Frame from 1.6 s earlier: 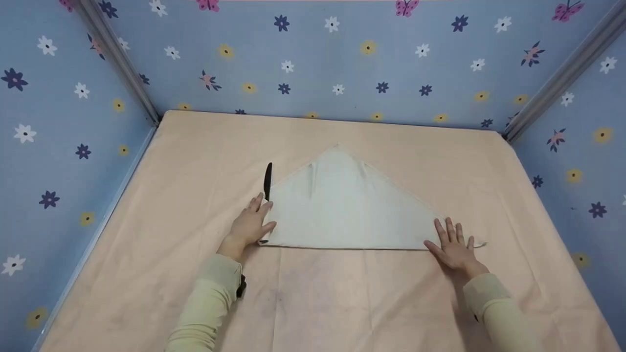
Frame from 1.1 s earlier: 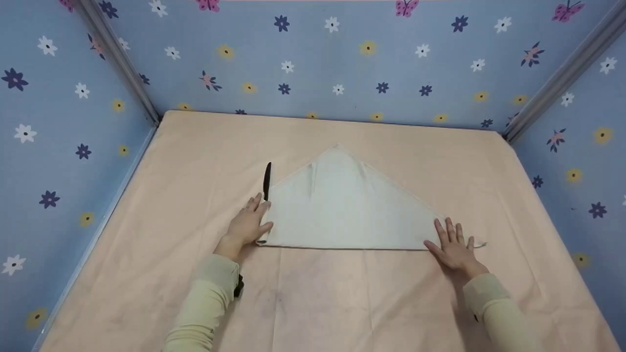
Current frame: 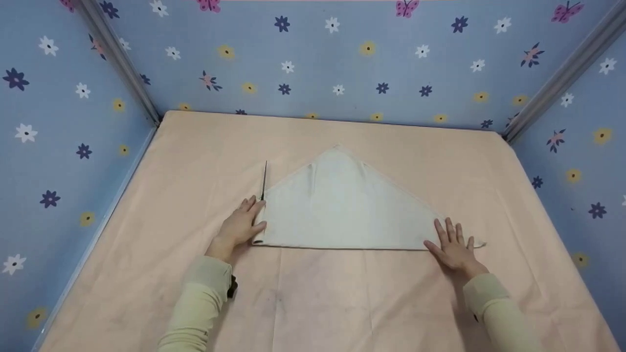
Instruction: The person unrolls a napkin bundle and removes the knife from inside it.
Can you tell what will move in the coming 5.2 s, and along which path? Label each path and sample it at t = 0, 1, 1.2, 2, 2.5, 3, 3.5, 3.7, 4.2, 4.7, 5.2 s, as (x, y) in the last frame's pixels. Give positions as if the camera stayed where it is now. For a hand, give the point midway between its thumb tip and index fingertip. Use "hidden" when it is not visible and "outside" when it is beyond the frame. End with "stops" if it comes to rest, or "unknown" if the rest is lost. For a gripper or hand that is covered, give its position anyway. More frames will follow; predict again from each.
black plastic knife: (263, 196) (257, 197) (256, 197) (255, 198) (255, 197) (255, 198) (254, 198) (253, 198) (251, 198) stops
left hand: (258, 207) (248, 208) (247, 207) (249, 208) (255, 207) (257, 207) (254, 207) (253, 207) (250, 208) (246, 209) (242, 209)

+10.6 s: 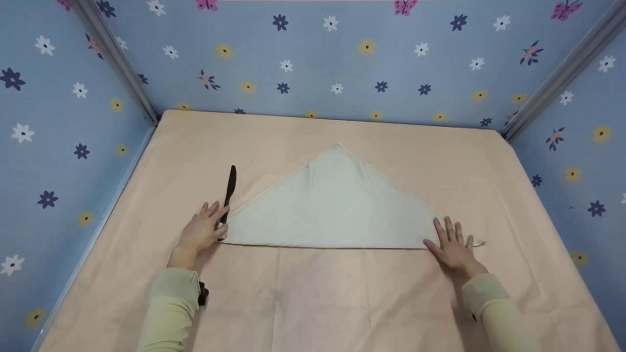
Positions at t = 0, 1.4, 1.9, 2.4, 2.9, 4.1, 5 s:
left hand: (221, 211) (226, 213) (222, 213) (217, 212) (211, 214) (207, 212) (205, 203)

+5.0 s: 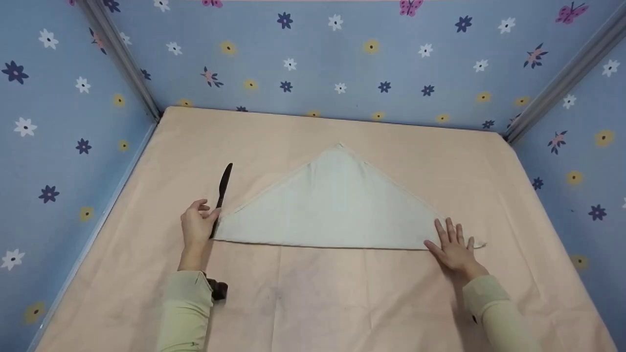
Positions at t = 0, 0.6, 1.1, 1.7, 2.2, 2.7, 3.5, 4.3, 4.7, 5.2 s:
black plastic knife: (220, 200) (220, 201) (219, 202) (219, 202) (220, 202) (220, 200) (220, 199) (223, 197) (229, 189) (239, 183)
left hand: (206, 200) (208, 204) (210, 206) (212, 208) (212, 208) (212, 206) (213, 202) (216, 203) (220, 198) (230, 190)

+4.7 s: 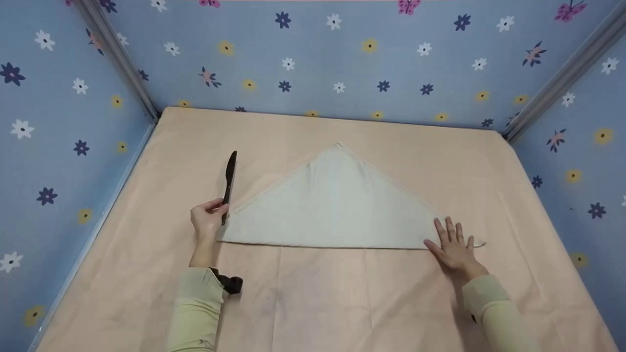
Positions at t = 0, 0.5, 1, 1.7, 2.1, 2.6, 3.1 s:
black plastic knife: (228, 190) (238, 183) (243, 177) (248, 171) (248, 172) (248, 173) hidden
left hand: (219, 198) (229, 191) (235, 184) (241, 174) (241, 172) (242, 178) unknown

